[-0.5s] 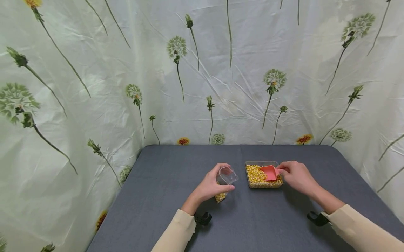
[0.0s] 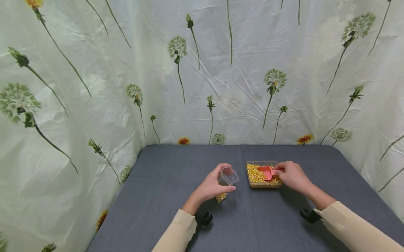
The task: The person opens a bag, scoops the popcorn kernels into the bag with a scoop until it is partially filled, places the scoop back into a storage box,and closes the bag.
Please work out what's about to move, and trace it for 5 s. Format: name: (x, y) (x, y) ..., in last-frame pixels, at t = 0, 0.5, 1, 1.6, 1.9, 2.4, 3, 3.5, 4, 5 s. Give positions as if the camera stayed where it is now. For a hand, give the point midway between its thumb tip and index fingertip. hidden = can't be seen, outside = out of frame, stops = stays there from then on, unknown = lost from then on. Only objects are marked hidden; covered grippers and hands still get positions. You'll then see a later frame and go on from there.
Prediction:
pink plastic scoop: (268, 172) (269, 173) (273, 173) (273, 173) (274, 173) (275, 173) (275, 171) (272, 169) (267, 167) (251, 170)
right hand: (273, 172) (276, 173) (283, 174) (284, 176) (284, 177) (285, 176) (285, 175) (283, 172) (277, 169) (262, 171)

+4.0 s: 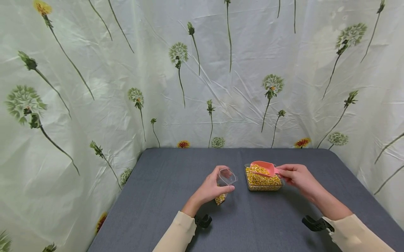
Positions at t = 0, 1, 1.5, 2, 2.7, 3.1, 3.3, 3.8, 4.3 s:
pink plastic scoop: (265, 169) (250, 172) (244, 174) (240, 177) (237, 178) (234, 180) stops
right hand: (275, 171) (261, 173) (256, 175) (250, 175) (246, 177) (243, 178) (241, 178) stops

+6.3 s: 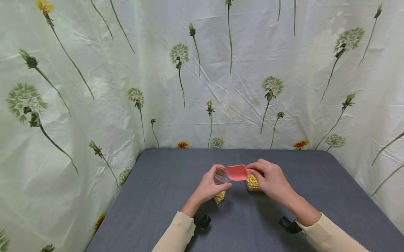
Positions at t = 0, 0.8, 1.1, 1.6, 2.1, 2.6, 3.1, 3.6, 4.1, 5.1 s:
pink plastic scoop: (238, 172) (255, 173) (261, 173) (271, 175) (278, 174) (277, 176) (274, 177) (269, 177) (266, 178) (272, 177)
right hand: (247, 172) (265, 172) (270, 173) (279, 174) (285, 175) (283, 179) (280, 176) (274, 177) (271, 178) (281, 178)

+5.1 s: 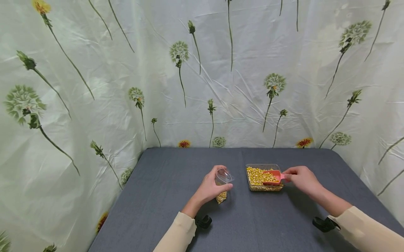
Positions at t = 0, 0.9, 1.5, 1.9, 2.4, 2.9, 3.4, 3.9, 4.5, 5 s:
pink plastic scoop: (274, 177) (275, 178) (274, 176) (274, 176) (271, 174) (268, 172) (262, 170) (255, 170) (246, 172) (241, 175)
right hand: (284, 177) (285, 180) (285, 178) (284, 177) (282, 176) (279, 175) (273, 172) (266, 170) (257, 173) (251, 175)

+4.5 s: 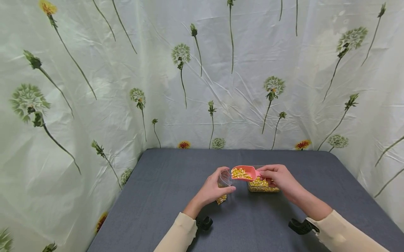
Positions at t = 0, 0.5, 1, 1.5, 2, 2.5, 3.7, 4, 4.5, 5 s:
pink plastic scoop: (246, 173) (241, 176) (237, 178) (236, 179) (235, 178) (234, 177) stops
right hand: (257, 173) (251, 176) (247, 177) (245, 178) (245, 176) (244, 175) (242, 175) stops

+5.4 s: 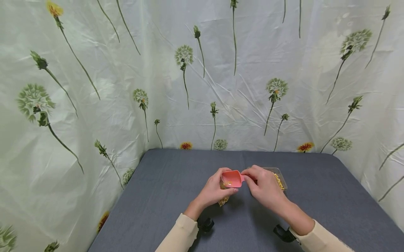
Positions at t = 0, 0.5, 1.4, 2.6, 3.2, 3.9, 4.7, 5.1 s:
pink plastic scoop: (232, 179) (233, 179) (240, 175) (267, 176) (279, 174) (276, 174) (271, 180) (268, 179)
right hand: (241, 179) (240, 180) (249, 175) (277, 175) (285, 174) (284, 181) (276, 180) (275, 181)

